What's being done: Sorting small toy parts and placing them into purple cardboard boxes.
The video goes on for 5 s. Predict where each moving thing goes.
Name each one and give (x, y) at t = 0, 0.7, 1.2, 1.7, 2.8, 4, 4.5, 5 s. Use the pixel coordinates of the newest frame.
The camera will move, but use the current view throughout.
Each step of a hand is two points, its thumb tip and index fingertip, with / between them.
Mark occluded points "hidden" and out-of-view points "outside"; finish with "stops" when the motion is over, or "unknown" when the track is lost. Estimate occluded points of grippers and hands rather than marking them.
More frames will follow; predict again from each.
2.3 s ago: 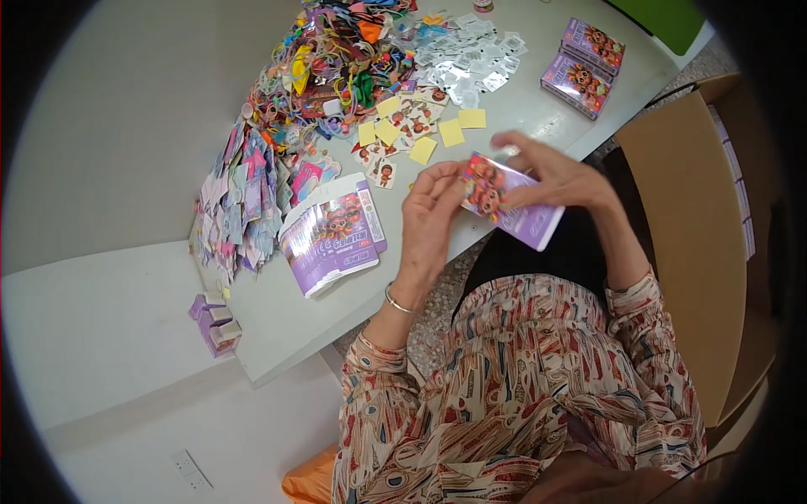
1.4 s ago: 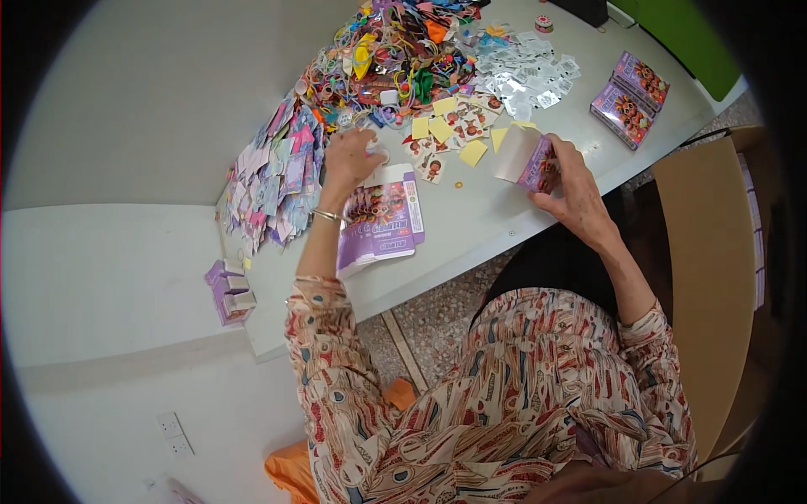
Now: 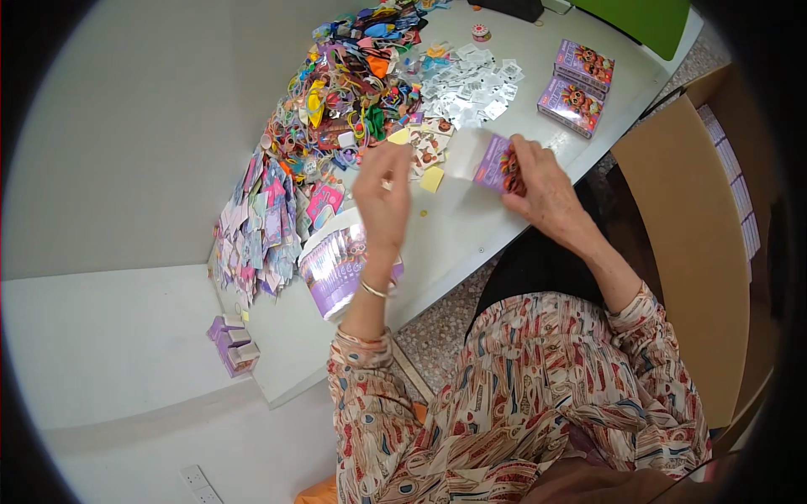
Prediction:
purple cardboard box: (496, 164) (504, 150) (506, 156) (557, 132) (512, 147) stops
green toy part: (375, 121) (375, 121) hidden hidden hidden (338, 140) (356, 186) (360, 158)
left hand: (411, 158)/(410, 151) (387, 152)/(378, 149) (477, 140)/(469, 122) (472, 122)/(453, 116) (422, 105)/(427, 107) (326, 135)/(326, 130) (359, 191)/(352, 180) (354, 159)/(351, 153)
right hand: (510, 199)/(513, 139) (520, 185)/(525, 129) (520, 190)/(528, 144) (555, 164)/(581, 119) (525, 181)/(534, 138) stops

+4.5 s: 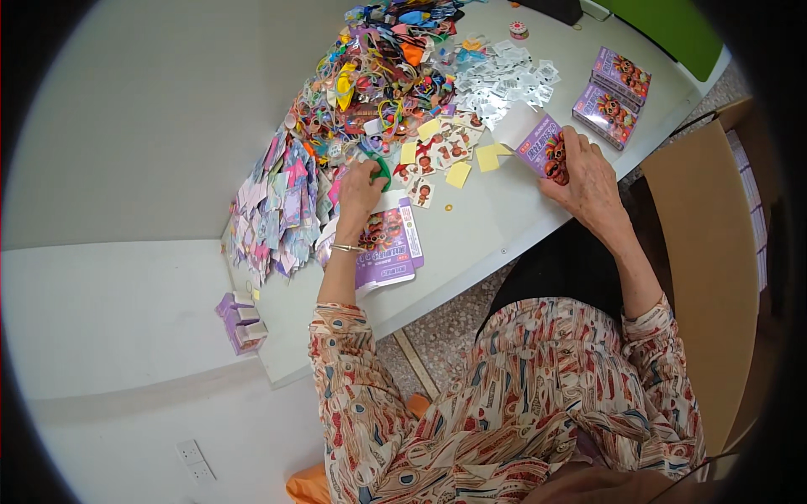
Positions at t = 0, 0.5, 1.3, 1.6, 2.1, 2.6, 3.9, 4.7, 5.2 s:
purple cardboard box: (542, 147) (541, 147) (481, 171) (487, 173) (507, 174) (514, 178) (530, 178) (530, 179) (545, 151)
green toy part: (381, 173) (387, 145) (444, 152) (463, 153) (495, 154) (501, 161) hidden hidden hidden
left hand: (383, 178)/(377, 167) (380, 146)/(378, 139) (443, 159)/(437, 141) (460, 168)/(461, 155) (497, 176)/(491, 169) (475, 177)/(472, 156) (515, 191)/(516, 161) (508, 189)/(512, 160) (482, 191)/(463, 151)
right hand: (551, 182)/(565, 138) (550, 182)/(565, 139) (503, 204)/(510, 163) (504, 207)/(513, 166) (509, 205)/(518, 138) (514, 208)/(517, 145) (521, 207)/(534, 141) (515, 205)/(527, 147) (543, 178)/(560, 117)

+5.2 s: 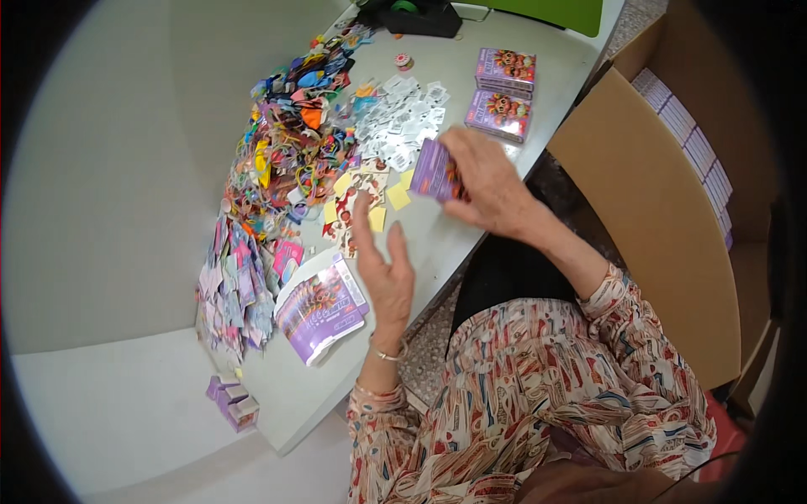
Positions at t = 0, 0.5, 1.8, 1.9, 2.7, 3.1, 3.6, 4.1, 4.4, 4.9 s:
purple cardboard box: (438, 171) (499, 87) (505, 100) stops
purple cardboard box: (324, 306) (324, 306) (397, 234) (397, 234) (430, 253) (426, 255) (431, 255) (433, 251) (424, 223) (432, 190)
left hand: (396, 226)/(369, 194) (323, 278)/(307, 264) (384, 240)/(362, 216) (386, 240)/(365, 217) (412, 261)/(405, 221) (393, 244)/(393, 225) (404, 249)/(402, 230) (402, 241)/(398, 224) (414, 227)/(421, 217) (361, 242)/(346, 244)
right hand: (454, 193)/(449, 132) (494, 116)/(501, 71) (408, 255)/(408, 214) (410, 255)/(407, 216) (443, 275)/(422, 245) (442, 276)/(427, 244) (445, 279)/(426, 247) (453, 228)/(433, 185) (436, 251)/(426, 185) (475, 205)/(456, 147)

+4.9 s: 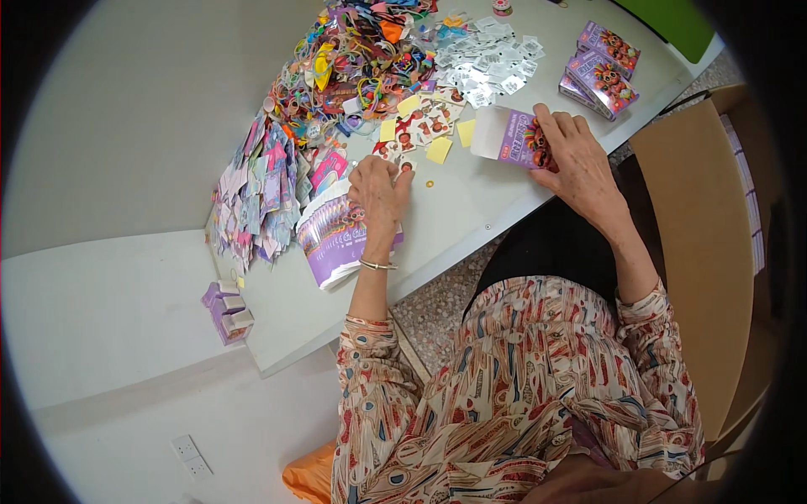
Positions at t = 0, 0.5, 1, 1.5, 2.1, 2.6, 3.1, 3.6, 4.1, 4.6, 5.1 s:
purple cardboard box: (521, 139) (514, 144) (514, 146) (498, 144) (503, 143) (525, 134) (515, 152) (565, 125) (542, 124) (511, 129) (520, 129)
pink card packet: (328, 170) (328, 170) (334, 162) (334, 111) hidden hidden hidden hidden hidden hidden hidden
small silver sachet: hidden hidden hidden hidden hidden hidden hidden hidden (454, 88) (482, 101) (486, 106)
left hand: (409, 175)/(393, 173) (377, 147)/(370, 146) (342, 171)/(326, 148) (312, 111)/(301, 103) (456, 148)/(455, 145) (436, 153)/(427, 153) (486, 145)/(492, 135) (472, 103)/(465, 93) (447, 84)/(447, 82) (460, 103)/(461, 98) (466, 95)/(451, 84)
right hand: (543, 171)/(542, 107) (543, 177)/(531, 121) (542, 177)/(533, 124) (521, 178)/(520, 127) (518, 180)/(525, 127) (541, 171)/(550, 119) (532, 185)/(537, 134) (564, 160)/(594, 113) (550, 163)/(572, 116) (521, 168)/(537, 116) (528, 166)/(546, 115)

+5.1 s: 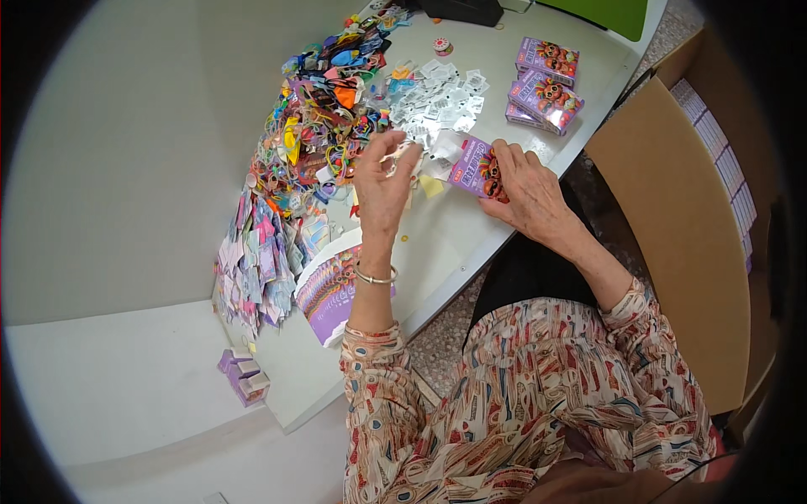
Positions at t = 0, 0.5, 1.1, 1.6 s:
purple cardboard box: (477, 168) (477, 166) (497, 148) (521, 143)
left hand: (419, 149)/(405, 140) (436, 151)/(435, 148) (394, 148)/(395, 147) (391, 132)/(387, 126)
right hand: (491, 202)/(498, 148) (488, 199)/(499, 148) (507, 180)/(521, 124) (520, 175)/(544, 119)

